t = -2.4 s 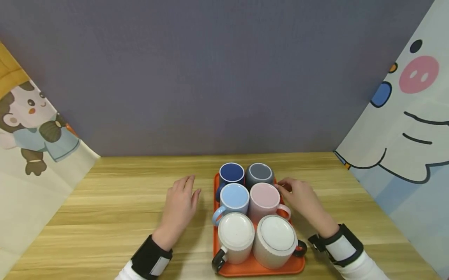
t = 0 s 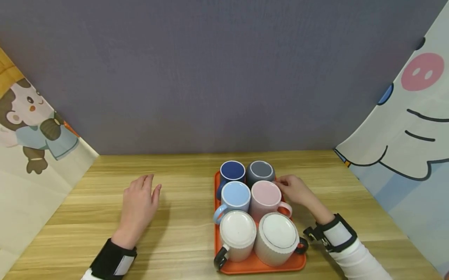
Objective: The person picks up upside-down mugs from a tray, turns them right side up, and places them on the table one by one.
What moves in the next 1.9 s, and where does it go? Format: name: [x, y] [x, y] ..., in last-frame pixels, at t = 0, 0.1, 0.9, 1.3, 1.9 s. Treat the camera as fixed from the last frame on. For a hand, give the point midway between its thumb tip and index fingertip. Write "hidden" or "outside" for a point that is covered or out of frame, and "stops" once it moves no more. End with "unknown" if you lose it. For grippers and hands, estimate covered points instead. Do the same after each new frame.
gray mug: [260, 173] [260, 173] [260, 172] [260, 172] [266, 163]
left hand: [156, 183] [154, 183] [143, 185] [142, 185] [154, 174]
right hand: [277, 186] [277, 186] [277, 186] [276, 184] [282, 171]

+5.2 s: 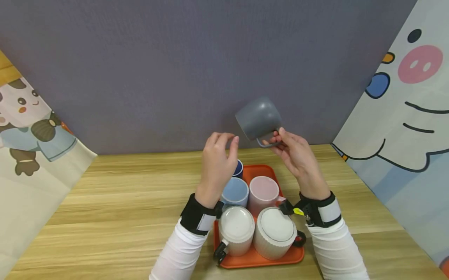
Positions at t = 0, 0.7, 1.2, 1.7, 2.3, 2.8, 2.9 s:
gray mug: [259, 119] [257, 114] [257, 112] [249, 115] stops
left hand: [238, 138] [246, 137] [249, 139] [251, 140] [247, 136] [243, 134] [243, 133]
right hand: [280, 132] [279, 129] [279, 128] [269, 131] [263, 136] stops

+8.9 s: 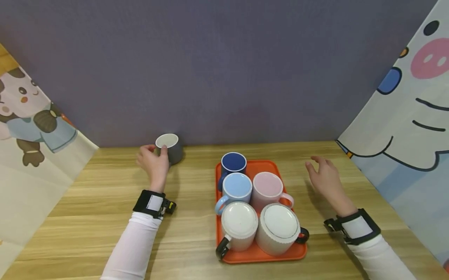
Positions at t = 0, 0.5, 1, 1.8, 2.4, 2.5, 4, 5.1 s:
dark blue mug: [233, 165] [233, 165] [233, 165] [233, 165] [233, 165] [233, 165] [231, 164] [229, 145]
left hand: [160, 147] [176, 144] [191, 149] [225, 172] [225, 180] [225, 180] [222, 179] [222, 155]
right hand: [314, 161] [304, 155] [295, 153] [286, 153] [278, 153] [278, 153] [279, 153] [279, 147]

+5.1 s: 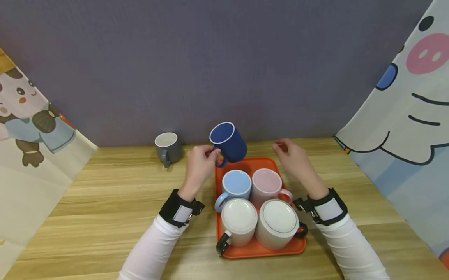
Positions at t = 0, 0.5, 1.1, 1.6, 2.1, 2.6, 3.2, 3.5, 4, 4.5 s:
dark blue mug: [229, 143] [231, 133] [234, 121] [237, 116] [238, 110] [244, 107] [252, 107] [251, 109] stops
left hand: [221, 153] [224, 145] [227, 134] [230, 130] [231, 127] [237, 124] [244, 124] [244, 127] [244, 131] [245, 132]
right hand: [278, 144] [279, 142] [270, 139] [266, 136] [260, 133] [251, 137] [256, 130] [256, 130] [259, 128] [259, 128]

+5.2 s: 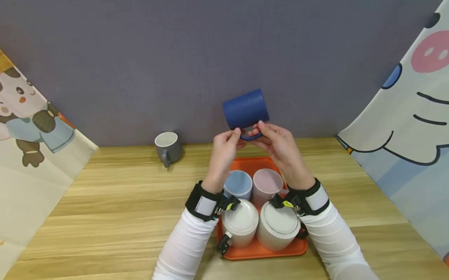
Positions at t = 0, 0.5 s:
left hand: [244, 131] [228, 130]
right hand: [259, 125] [250, 121]

